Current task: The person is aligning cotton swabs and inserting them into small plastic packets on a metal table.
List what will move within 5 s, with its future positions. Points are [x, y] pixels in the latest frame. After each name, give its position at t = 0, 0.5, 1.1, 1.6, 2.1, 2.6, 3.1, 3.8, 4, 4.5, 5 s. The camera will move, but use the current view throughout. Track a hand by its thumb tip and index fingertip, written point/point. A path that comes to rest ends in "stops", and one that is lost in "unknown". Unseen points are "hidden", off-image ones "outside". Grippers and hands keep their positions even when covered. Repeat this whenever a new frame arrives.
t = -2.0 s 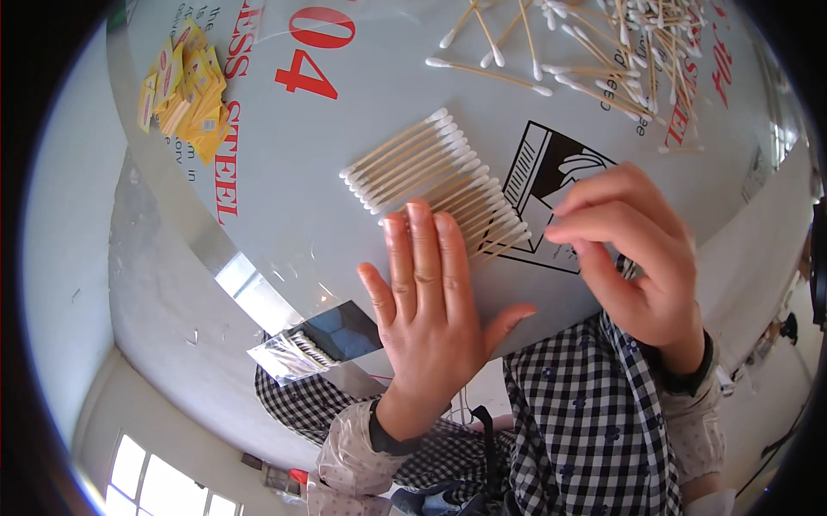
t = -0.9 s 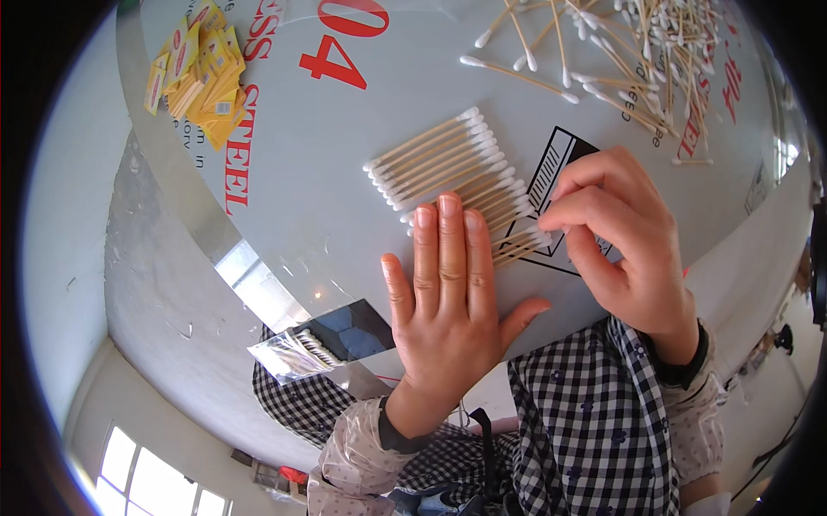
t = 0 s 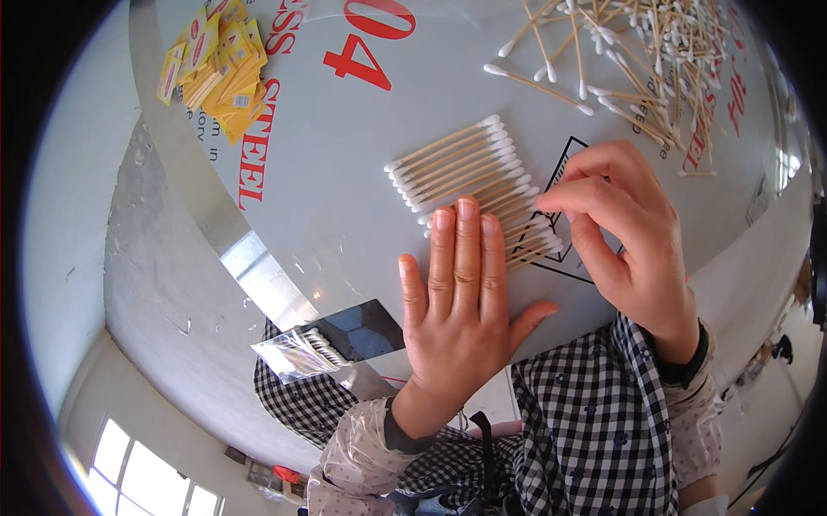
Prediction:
single cotton swab: hidden hidden hidden hidden hidden [527, 211] [526, 212] [568, 220] [652, 215] hidden hidden
right hand: [582, 205]/[552, 199] [575, 199]/[541, 192] [570, 189]/[535, 178] [567, 185]/[528, 173] [601, 181]/[587, 168] [581, 213]/[573, 203] [583, 213]/[571, 198] [629, 205]/[626, 179] [693, 236]/[704, 215] [716, 293]/[720, 284] [697, 287]/[701, 276]

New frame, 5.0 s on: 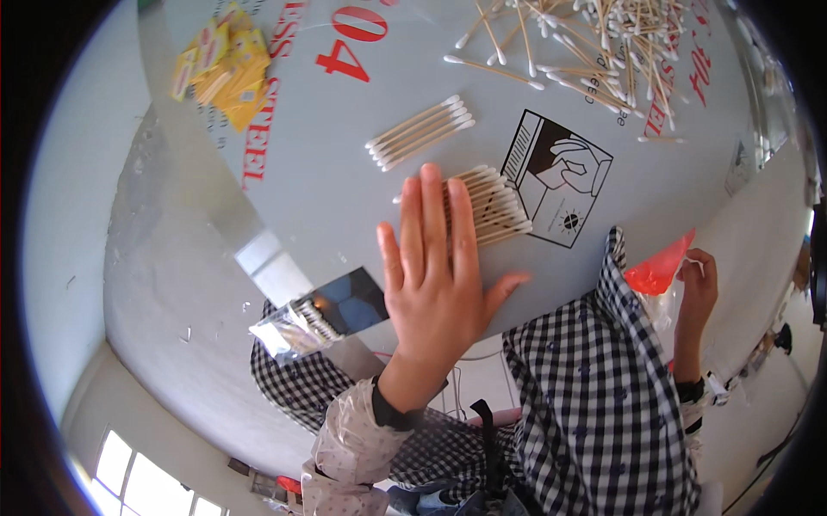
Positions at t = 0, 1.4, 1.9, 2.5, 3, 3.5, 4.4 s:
large row of cotton swabs: [470, 209] [444, 262] [435, 267] [437, 262] [432, 267] [428, 268] [422, 278]
left hand: [523, 265]/[445, 184] [331, 341]/[304, 259] [336, 337]/[313, 259] [397, 285]/[379, 283] [388, 276]/[366, 266] [389, 278]/[366, 269] [385, 283]/[362, 269]
right hand: [687, 264]/[690, 254] [440, 217]/[441, 172] [411, 215]/[397, 172] [411, 211]/[400, 168] [405, 215]/[393, 173] [407, 216]/[394, 174] [430, 262]/[417, 262]

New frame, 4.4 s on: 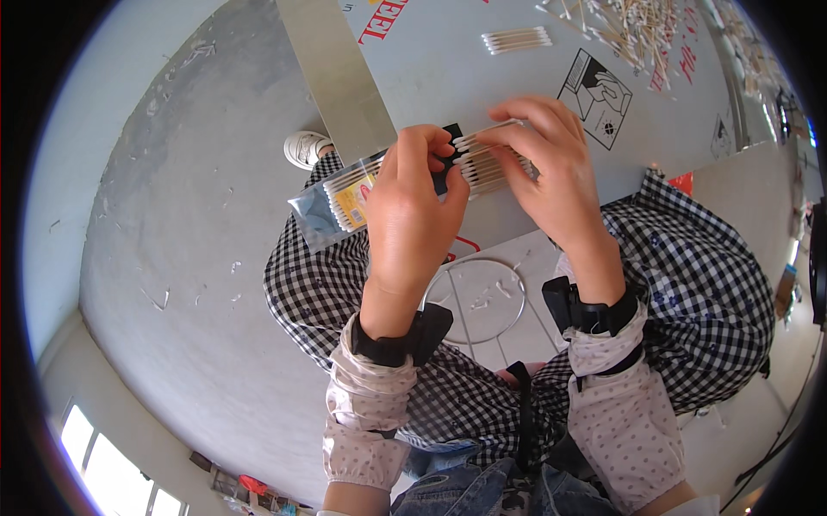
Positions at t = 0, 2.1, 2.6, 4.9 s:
large row of cotton swabs: [495, 160] [479, 159] [468, 161] [441, 163]
left hand: [453, 168]/[442, 142] [443, 167]/[433, 127] [457, 171]/[453, 110] [351, 165]/[327, 119]
right hand: [502, 147]/[496, 140] [646, 103]/[641, 111] [689, 164]/[687, 143] [435, 101]/[414, 63]

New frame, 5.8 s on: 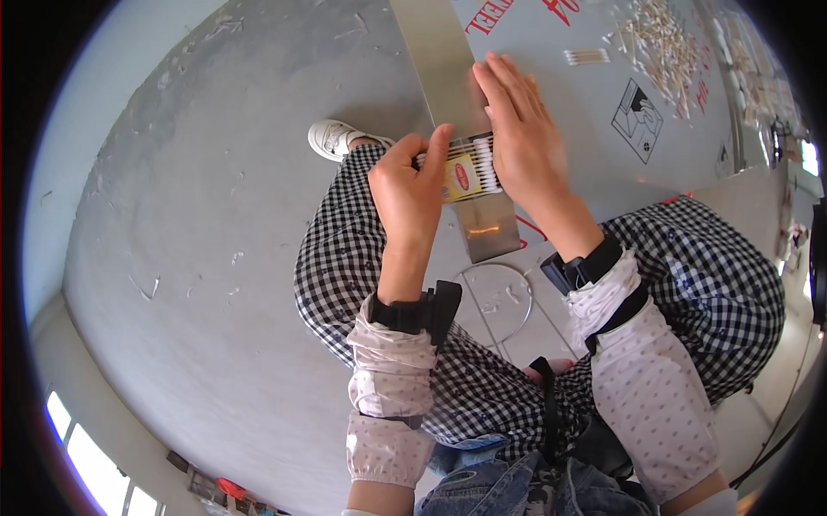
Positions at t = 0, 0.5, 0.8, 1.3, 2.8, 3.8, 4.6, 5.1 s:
large row of cotton swabs: [504, 160] [488, 160] [465, 168] [463, 149] stops
small row of cotton swabs: [587, 57] [587, 57] [587, 57] [587, 57] [585, 118] [579, 121] [570, 135] [574, 137]
clear plastic packet with yellow label: [450, 173] [458, 169] [456, 173] [452, 162] [429, 159] stops
loose handful of cotton swabs: hidden hidden hidden hidden [574, 95] [557, 92] [551, 112] [554, 113]
left hand: [445, 129]/[430, 154] [448, 128]/[434, 151] [451, 129]/[437, 156] [413, 118]/[400, 116] [548, 147]/[559, 120] [506, 81]/[497, 42] [586, 184]/[542, 87] [597, 169]/[539, 95]
right hand: [501, 108]/[484, 67] [504, 115]/[482, 68] [478, 121]/[459, 76] outside [586, 112]/[585, 86] [594, 104]/[588, 85] [609, 120]/[609, 105] [618, 81]/[619, 77]

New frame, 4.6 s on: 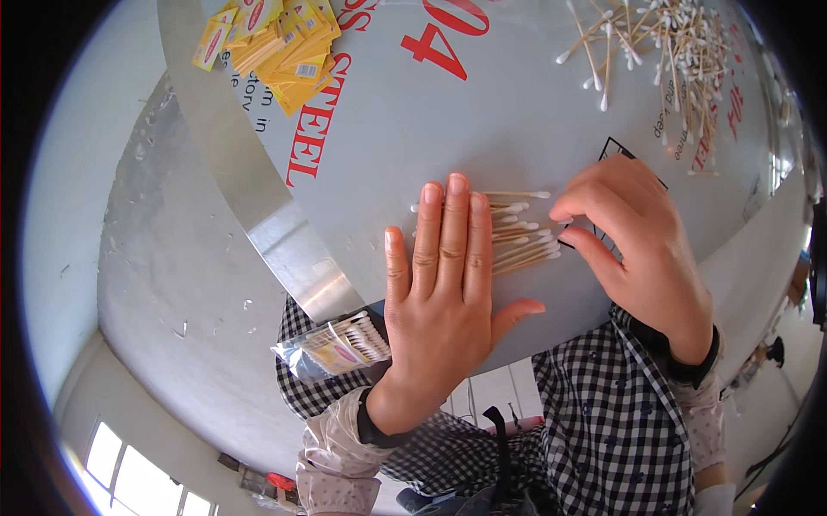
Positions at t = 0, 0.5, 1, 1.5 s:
left hand: [538, 304]/[467, 193] [553, 289]/[471, 196] [566, 290]/[477, 201] unknown
right hand: [577, 223]/[575, 213] [601, 152]/[602, 150] [579, 228]/[575, 222] [563, 216]/[553, 211]

